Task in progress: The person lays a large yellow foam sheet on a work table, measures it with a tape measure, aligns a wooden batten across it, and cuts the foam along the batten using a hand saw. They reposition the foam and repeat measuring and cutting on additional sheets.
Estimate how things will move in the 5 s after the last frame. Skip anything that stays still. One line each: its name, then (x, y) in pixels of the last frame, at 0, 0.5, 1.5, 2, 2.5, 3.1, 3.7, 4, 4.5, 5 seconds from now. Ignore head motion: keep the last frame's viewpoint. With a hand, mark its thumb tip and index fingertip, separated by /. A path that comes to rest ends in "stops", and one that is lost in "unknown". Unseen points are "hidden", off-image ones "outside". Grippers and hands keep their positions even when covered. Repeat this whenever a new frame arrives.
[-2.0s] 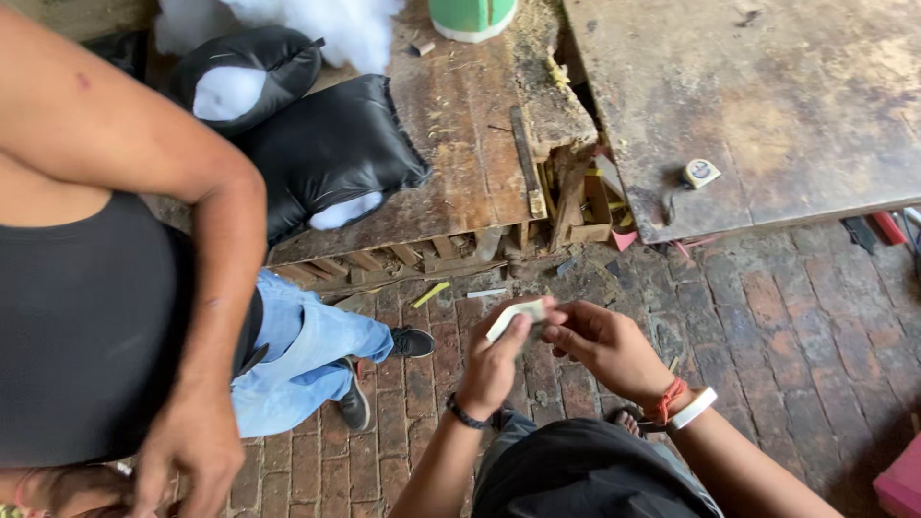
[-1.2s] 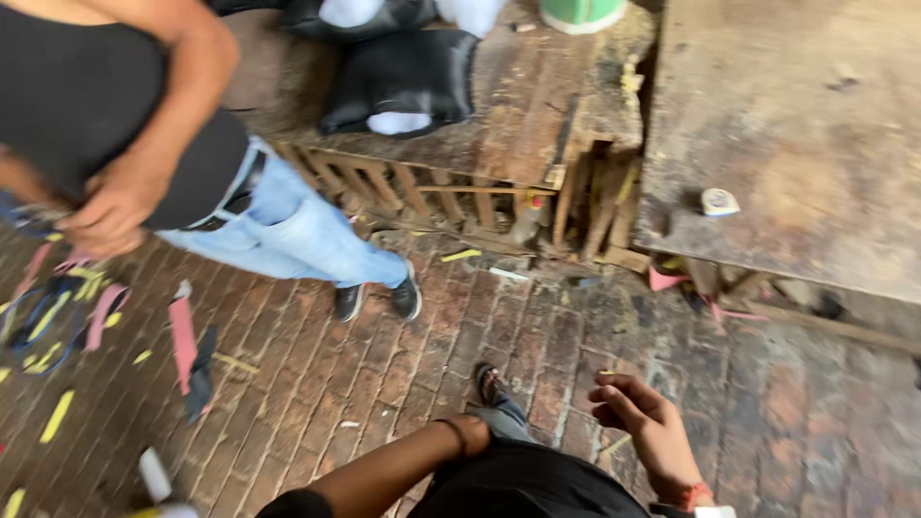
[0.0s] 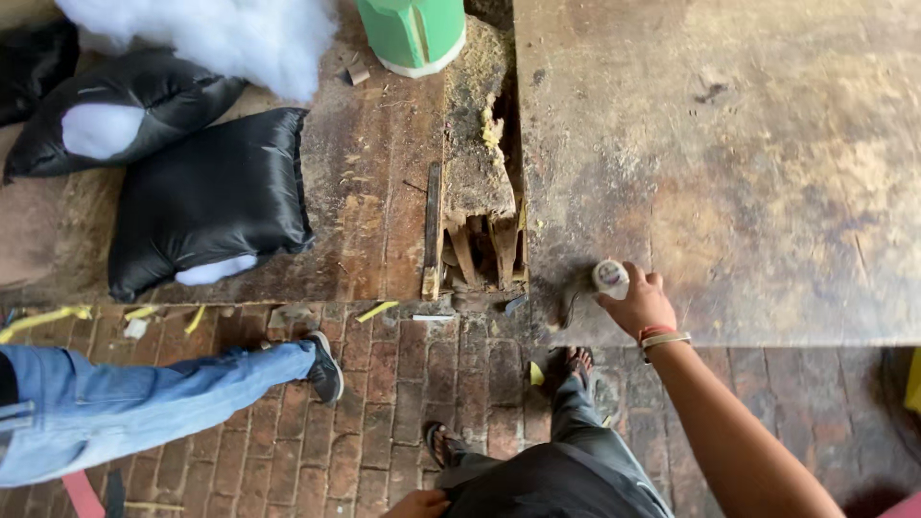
blue and white tape measure: (610, 278) (507, 288) hidden hidden hidden hidden hidden hidden hidden hidden
left hand: (448, 488)/(448, 485) (486, 297)/(504, 296) (631, 295)/(646, 267) outside outside outside outside outside outside outside
right hand: (599, 298)/(630, 260) (521, 324)/(495, 274) (818, 494)/(825, 482) outside outside outside outside outside outside outside

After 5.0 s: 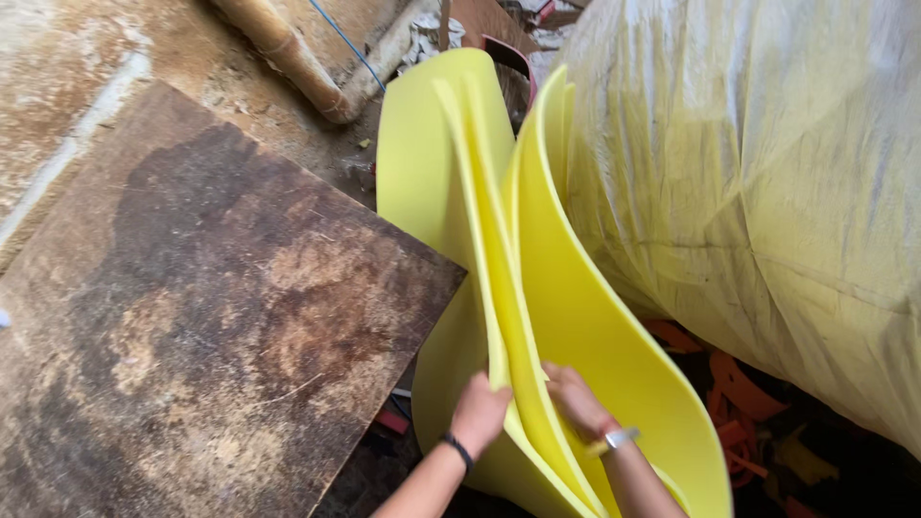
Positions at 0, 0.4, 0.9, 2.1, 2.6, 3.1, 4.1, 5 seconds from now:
large yellow foam sheet: (597, 338) (625, 325) (734, 339) outside outside hidden outside outside
large yellow foam sheet: (468, 345) (478, 352) (474, 318) hidden (311, 463) stops
left hand: (513, 386)/(510, 379) (508, 461)/(523, 422) (451, 513)/(457, 438) outside outside outside outside outside
right hand: (528, 372)/(516, 362) (533, 357)/(533, 334) (650, 232)/(637, 193) unknown

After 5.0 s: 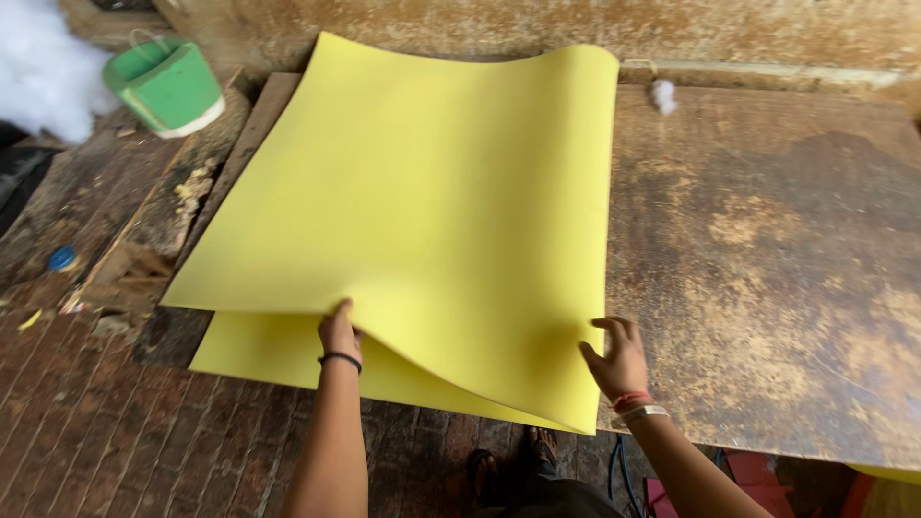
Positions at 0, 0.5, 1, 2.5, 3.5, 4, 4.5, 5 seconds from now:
blue and white tape measure: (62, 259) (62, 259) (62, 259) (62, 259) (62, 259) (61, 262) (80, 278) (135, 333)
large yellow foam sheet: (432, 230) (433, 226) (553, 261) (401, 236) (330, 256) stops
flat steel ruler blade: hidden hidden hidden (104, 249) (104, 249) (113, 253) (150, 275) (214, 297)
left hand: (349, 289)/(350, 298) (614, 331)/(622, 303) (458, 370)/(442, 348) (238, 330)/(236, 326) (95, 363)/(99, 360) (104, 282)/(98, 271) (117, 285)/(133, 277) (174, 348)/(206, 332)
right hand: (575, 342)/(593, 318) (678, 250)/(673, 231) outside (592, 328)/(620, 321) (183, 300)/(181, 289) (102, 318)/(113, 299) (148, 346)/(164, 332) (189, 351)/(199, 357)

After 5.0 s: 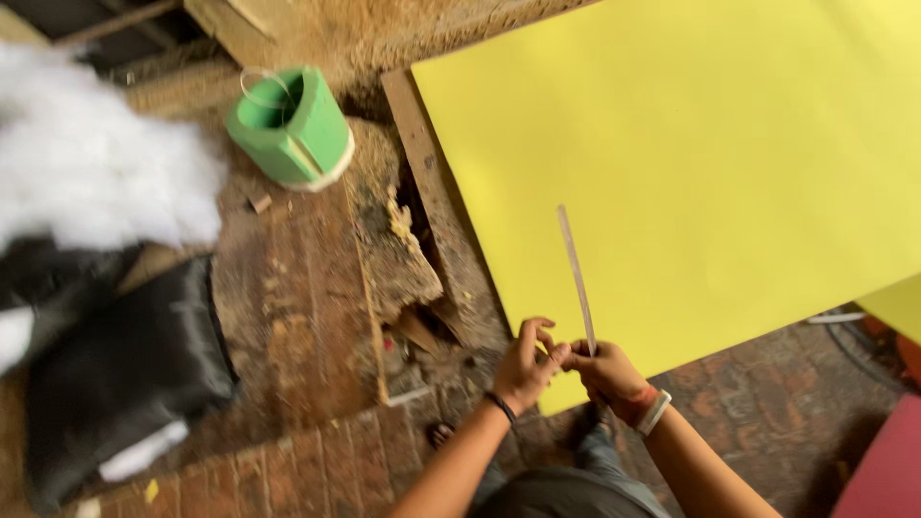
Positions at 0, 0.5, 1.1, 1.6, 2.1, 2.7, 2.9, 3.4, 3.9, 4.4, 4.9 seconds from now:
blue and white tape measure: (544, 350) (614, 281) (613, 270) (646, 257) (632, 260) (637, 272) (634, 280) (622, 291) (620, 299) (589, 195) (563, 134)
flat steel ruler blade: (577, 281) (816, 188) (804, 199) (804, 208) (803, 215) (813, 248) (810, 263) (814, 261) (820, 270) (760, 190) (672, 140)
left hand: (568, 352)/(553, 330) (458, 336)/(459, 333) (450, 340)/(450, 340) (471, 324)/(471, 321) (478, 321)/(478, 326) (477, 326)/(475, 330) (483, 329)/(477, 329) (472, 341)/(466, 343) (470, 344)/(464, 345) (445, 252)/(442, 251) (429, 190)/(430, 193)
right hand: (561, 354)/(564, 358) (743, 223)/(748, 213) (761, 199)/(767, 196) (790, 208)/(796, 210) (758, 204)/(770, 204) (822, 305)/(821, 304) (835, 317)/(832, 308) (846, 313)/(837, 301) (855, 317)/(845, 309) (761, 232)/(753, 227) (684, 172)/(683, 169)

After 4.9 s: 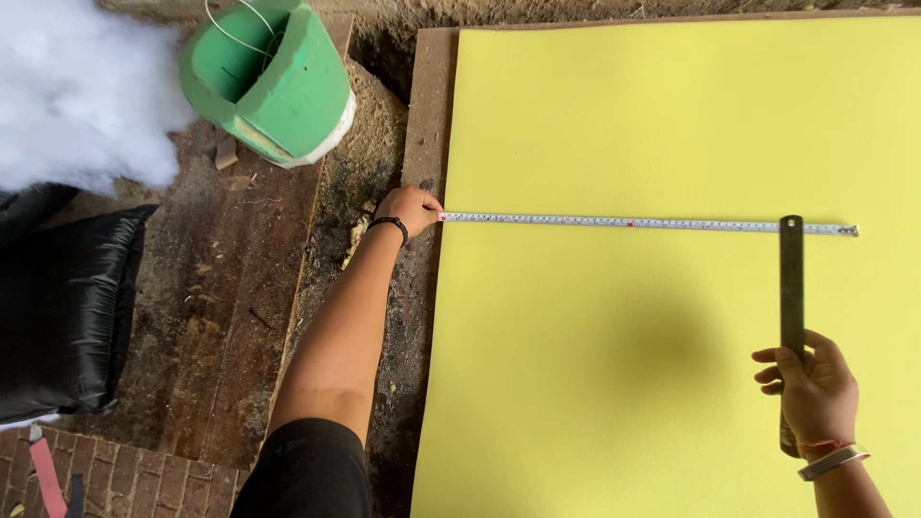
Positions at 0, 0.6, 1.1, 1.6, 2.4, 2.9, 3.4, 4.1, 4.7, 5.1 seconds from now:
blue and white tape measure: (636, 223) (622, 233) (614, 231) (599, 242) (566, 408) hidden hidden hidden hidden hidden
flat steel ruler blade: (792, 302) (903, 302) (881, 282) (903, 347) outside outside outside outside outside (23, 417)
left hand: (439, 213)/(441, 215) (437, 223)/(435, 222) (428, 228)/(426, 231) (425, 238)/(424, 235) (594, 422)/(585, 393) (653, 453)/(670, 428) outside outside outside outside
right hand: (783, 348)/(785, 337) (897, 364)/(901, 346) (894, 351)/(885, 338) (909, 409)/(908, 393) outside outside outside outside outside (56, 456)/(70, 454)

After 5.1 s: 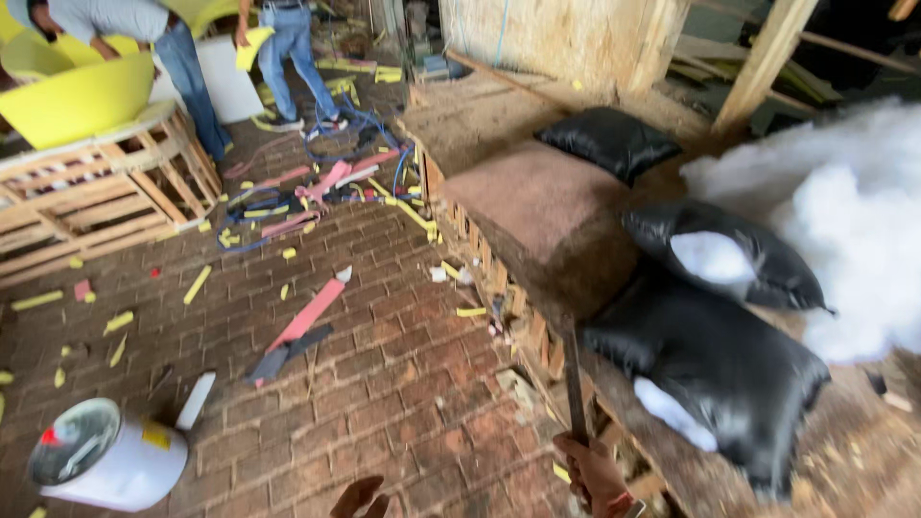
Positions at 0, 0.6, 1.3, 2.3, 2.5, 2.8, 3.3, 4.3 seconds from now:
flat steel ruler blade: (574, 386) (525, 213) (527, 129) (529, 133) (524, 135) (498, 152) (428, 251) outside
long wooden batten: (511, 82) (511, 82) (511, 82) (496, 87) (470, 85) (452, 105) (423, 99) outside
left hand: (389, 474)/(385, 466) (369, 300)/(369, 296) (445, 163)/(448, 162) (520, 124)/(525, 126) (484, 122)/(483, 120) (420, 137)/(414, 147) (436, 158)/(435, 182) outside
right hand: (557, 433)/(560, 441) (504, 245)/(511, 249) (504, 152)/(506, 153) (497, 141)/(500, 145) (488, 145)/(491, 148) (460, 163)/(469, 168) (378, 251)/(391, 258) outside

